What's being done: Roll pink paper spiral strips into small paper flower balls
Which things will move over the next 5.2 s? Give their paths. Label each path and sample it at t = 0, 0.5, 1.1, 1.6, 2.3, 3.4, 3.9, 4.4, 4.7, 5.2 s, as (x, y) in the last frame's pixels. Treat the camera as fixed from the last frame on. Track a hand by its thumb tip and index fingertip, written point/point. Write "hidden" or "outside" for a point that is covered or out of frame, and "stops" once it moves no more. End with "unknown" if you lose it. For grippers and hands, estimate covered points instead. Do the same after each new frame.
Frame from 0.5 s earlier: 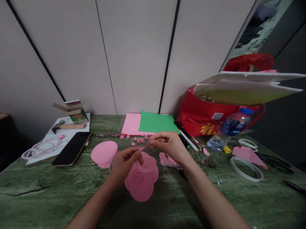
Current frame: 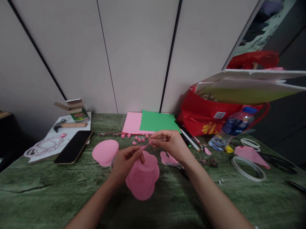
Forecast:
pink paper spiral strip: (147, 160) (148, 161) (147, 161) (147, 160) (147, 160) (147, 151) (147, 151) (148, 151) (148, 150) (149, 157)
left hand: (143, 150)/(146, 153) (143, 150)/(146, 156) (144, 150)/(146, 155) (143, 150)/(145, 153) (143, 150)/(145, 155) (91, 139)/(68, 134) (91, 139)/(67, 136) (104, 128)/(96, 123) (147, 144)/(147, 139) (145, 146)/(147, 152)

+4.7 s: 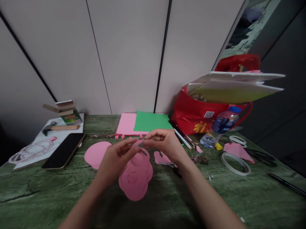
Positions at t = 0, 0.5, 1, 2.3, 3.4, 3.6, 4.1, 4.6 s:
pink paper spiral strip: (140, 151) (141, 158) (141, 160) (140, 158) stops
left hand: (139, 146)/(139, 140) (137, 147)/(140, 153) (137, 149)/(140, 155) (137, 148)/(140, 152) stops
right hand: (143, 144)/(145, 140) (142, 142)/(142, 139) (138, 148)/(142, 145) (140, 145)/(138, 142) (141, 146)/(139, 143) (142, 146)/(140, 142) (141, 145)/(143, 142) (142, 144)/(142, 140)

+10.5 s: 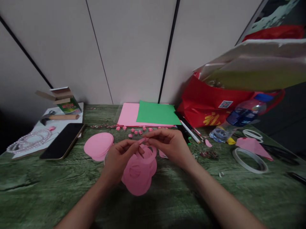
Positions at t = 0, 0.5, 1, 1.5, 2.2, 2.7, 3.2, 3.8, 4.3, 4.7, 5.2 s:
left hand: (141, 143)/(143, 150) (143, 146)/(145, 148) stops
right hand: (147, 142)/(146, 137) (146, 145)/(147, 141) (147, 145)/(149, 143) (150, 141)/(147, 136) (149, 142)/(146, 139) (148, 146)/(145, 142) (146, 148)/(147, 145) (147, 147)/(147, 144) (148, 146)/(143, 143) (146, 147)/(146, 148) (149, 144)/(143, 142)

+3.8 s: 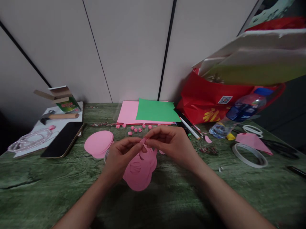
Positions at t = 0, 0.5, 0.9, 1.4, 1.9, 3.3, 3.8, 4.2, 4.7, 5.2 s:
pink paper spiral strip: (146, 147) (145, 146) (144, 147) (143, 144) (143, 147) (138, 143) (142, 143) (144, 142) (143, 145) (142, 146)
left hand: (143, 145)/(145, 144) (142, 144)/(144, 142) (143, 145)/(145, 145) (141, 144)/(143, 141) (143, 146)/(146, 145) (136, 137)/(137, 138) (139, 140)/(139, 138) (145, 148)/(144, 138) (143, 146)/(142, 142) (142, 144)/(140, 145)
right hand: (145, 143)/(145, 140) (146, 142)/(141, 139) (145, 143)/(144, 144) (147, 140)/(142, 138) (144, 145)/(144, 144) (143, 147)/(142, 139) (149, 140)/(146, 135) (149, 142)/(145, 134) (146, 144)/(141, 139) (141, 149)/(138, 143)

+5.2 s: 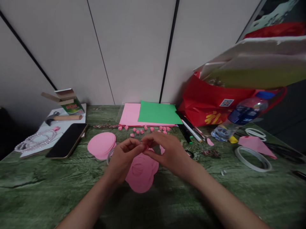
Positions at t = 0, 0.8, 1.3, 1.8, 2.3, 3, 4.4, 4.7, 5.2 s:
left hand: (145, 145)/(143, 146) (147, 149)/(142, 142) (145, 149)/(141, 140) (145, 153)/(146, 140) (144, 153)/(145, 142) (145, 150)/(145, 143) (142, 147)/(144, 144) (141, 148)/(145, 146) (139, 148)/(140, 138)
right hand: (144, 151)/(142, 144) (149, 146)/(144, 148) (147, 147)/(144, 150) (148, 149)/(144, 150) (148, 149)/(143, 147) (151, 150)/(146, 148) (147, 146)/(141, 146) (145, 148)/(142, 149) (142, 149)/(141, 148)

